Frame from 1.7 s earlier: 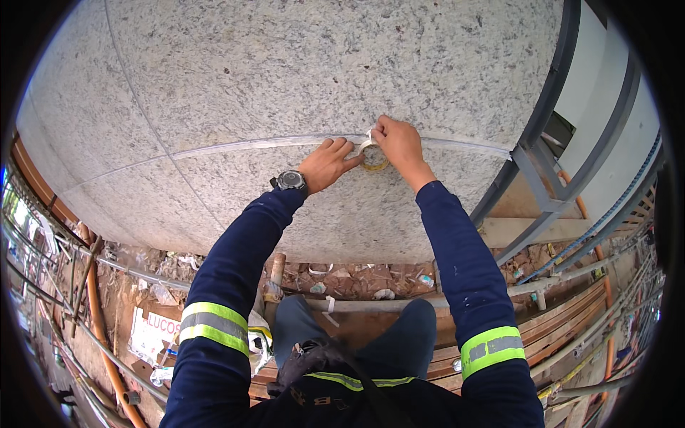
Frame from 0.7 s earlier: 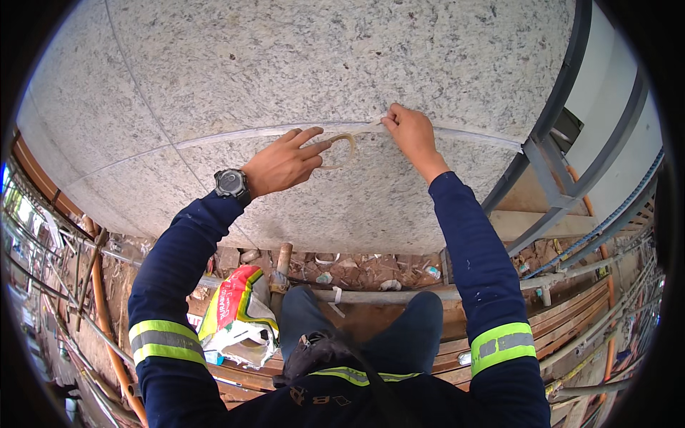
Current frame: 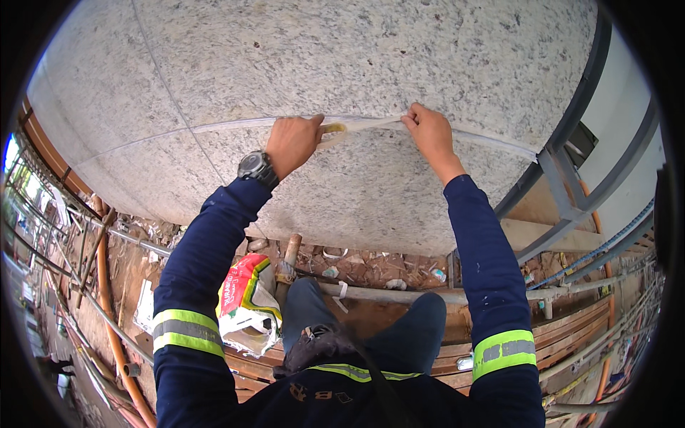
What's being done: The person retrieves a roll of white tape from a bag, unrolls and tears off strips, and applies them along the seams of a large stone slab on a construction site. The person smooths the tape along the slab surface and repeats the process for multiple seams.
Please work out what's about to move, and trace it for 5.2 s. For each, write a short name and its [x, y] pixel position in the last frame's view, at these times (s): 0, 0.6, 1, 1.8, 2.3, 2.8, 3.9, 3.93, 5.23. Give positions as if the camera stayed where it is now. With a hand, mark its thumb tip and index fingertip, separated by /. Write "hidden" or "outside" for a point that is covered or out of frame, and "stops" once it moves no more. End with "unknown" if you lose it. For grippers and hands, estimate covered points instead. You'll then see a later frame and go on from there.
roll of white masking tape: [330, 134] [337, 145] [341, 144] [293, 145] [262, 134] [261, 146] [225, 141] [223, 140] [188, 136]
long strip of white masking tape: [374, 123] [374, 124] [377, 124] [353, 126] [335, 121] [334, 123] [312, 121] [311, 122] [289, 119]
left hand: [320, 131]/[317, 122] [327, 137]/[333, 129] [335, 130]/[325, 135] [286, 141]/[285, 137] [242, 132]/[241, 137] [256, 138]/[253, 141] [217, 134]/[215, 145] [214, 133]/[212, 145] [173, 136]/[175, 120]
right hand: [405, 119]/[415, 121] [405, 119]/[414, 120] [407, 119]/[415, 121] [408, 116]/[418, 120] [412, 117]/[422, 121] [416, 118]/[424, 121] stops

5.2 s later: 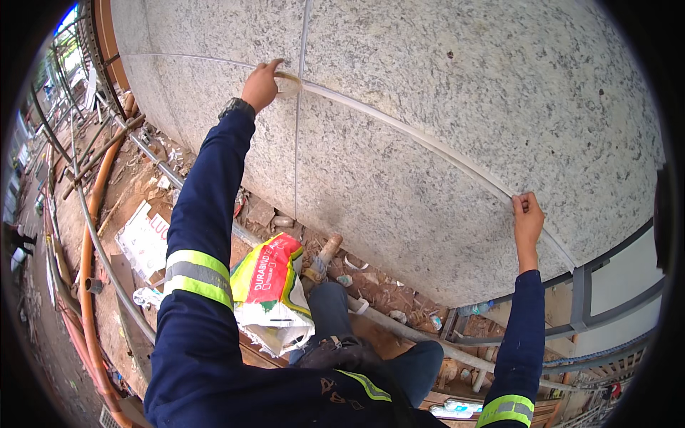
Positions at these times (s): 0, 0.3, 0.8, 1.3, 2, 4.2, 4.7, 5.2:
roll of white masking tape: [285, 85] [269, 126] [265, 131] [256, 118] [244, 121] hidden hidden hidden
long strip of white masking tape: [415, 134] [403, 152] [401, 148] [401, 143] [404, 151] [445, 142] [439, 144] [436, 136]
left hand: [269, 76]/[279, 60] [272, 118]/[274, 119] [263, 119]/[275, 118] [261, 112]/[257, 108] [260, 117]/[269, 102] [308, 70]/[297, 67] unknown
right hand: [516, 196]/[520, 203] [517, 197]/[520, 204] [516, 196]/[520, 202] [515, 193]/[519, 201] [511, 195]/[516, 201] [451, 137]/[444, 121] [444, 137]/[433, 111] [443, 136]/[432, 112]

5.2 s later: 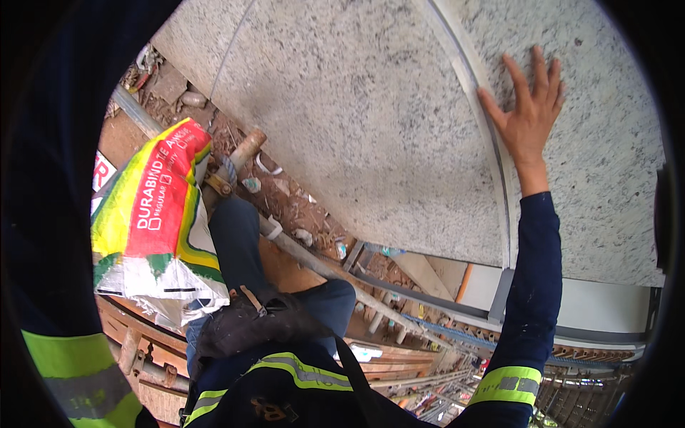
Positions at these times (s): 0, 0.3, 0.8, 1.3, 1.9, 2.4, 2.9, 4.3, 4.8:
long strip of white masking tape: [478, 80] [463, 36] outside outside [446, 24] [449, 22] [447, 14] [453, 22] [455, 24]
right hand: [484, 85]/[500, 56] [464, 34]/outside outside outside outside outside outside outside outside

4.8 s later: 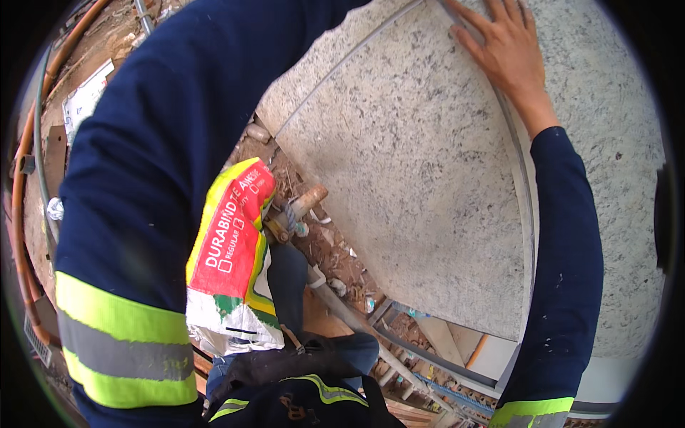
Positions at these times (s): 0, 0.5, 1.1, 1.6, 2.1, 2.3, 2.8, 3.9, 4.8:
roll of white masking tape: hidden hidden hidden hidden hidden hidden outside [385, 345] [370, 352]
long strip of white masking tape: [519, 128] [517, 123] [517, 113] [522, 129] [516, 124] [512, 139] hidden [520, 251] [499, 215]
left hand: outside outside outside outside outside outside outside [526, 257]/[521, 238] [453, 152]/[441, 146]
right hand: [462, 27]/outside [470, 21]/[462, 2] [472, 23]/[462, 3] [466, 31]/outside [457, 25]/outside [450, 20]/outside [443, 26]/outside [394, 345]/[395, 338] [377, 351]/[379, 346]

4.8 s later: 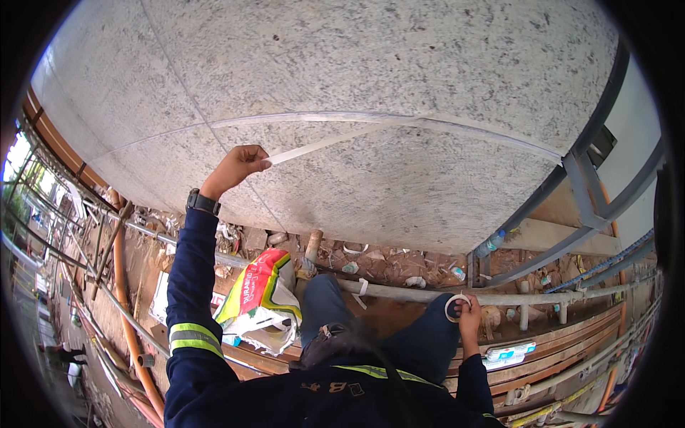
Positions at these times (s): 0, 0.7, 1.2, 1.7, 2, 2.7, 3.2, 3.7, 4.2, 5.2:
roll of white masking tape: [458, 308] [465, 304] [465, 302] [466, 302] [463, 305] [415, 237] [295, 160] [273, 148] [263, 146] [264, 149]
long strip of white masking tape: [359, 133] [312, 146] [305, 149] [325, 108] [329, 104] [309, 100] [297, 101] [279, 105] [274, 103] [307, 105]
left hand: [271, 161]/[269, 165] [213, 186]/[209, 180] [193, 190]/[189, 188] [215, 121]/[216, 123] [221, 116]/[221, 120] [217, 112]/[219, 116] [215, 112]/[216, 115] [214, 113]/[215, 116] [212, 116]/[207, 126] [235, 135]/[216, 117]
right hand: [464, 302]/[461, 297] [471, 299]/[468, 290] [471, 298]/[467, 290] [472, 297]/[468, 290] [469, 298]/[464, 293] [419, 227]/[411, 220] [293, 142]/[284, 138] [266, 133]/[273, 131] [257, 132]/[264, 129] [263, 136]/[269, 134]

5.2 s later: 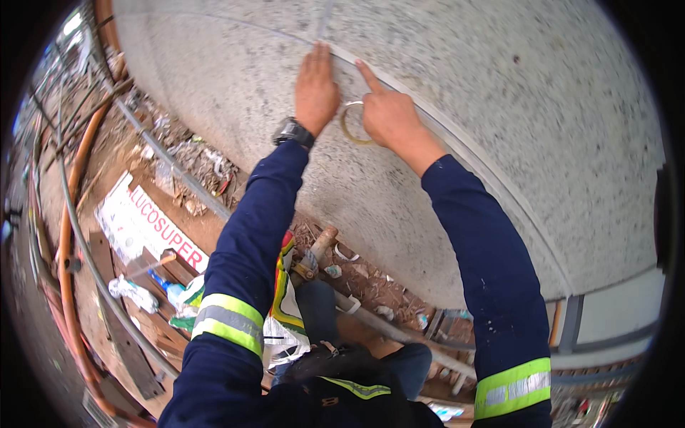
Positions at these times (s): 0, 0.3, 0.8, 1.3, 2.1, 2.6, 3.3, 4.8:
roll of white masking tape: [359, 122] [406, 166] [478, 188] [412, 153] [493, 229] [496, 234] [489, 230] [493, 333]
long strip of white masking tape: [441, 116] [470, 145] [472, 143] [475, 147] [490, 165] [464, 136] [475, 150] [549, 242]
left hand: [327, 80]/[323, 44] [333, 76]/[314, 39] [372, 78]/[316, 41] [377, 80]/[317, 38] [364, 74]/[310, 39] [354, 72]/[313, 42] [350, 70]/[299, 42] [473, 353]/[486, 330]
right hand: [370, 108]/[375, 110] [418, 157]/[420, 159] [497, 179]/[495, 159] [425, 139]/[409, 113] [501, 225]/[498, 199] [507, 231]/[501, 205] [502, 229]/[500, 204] [515, 332]/[513, 327]

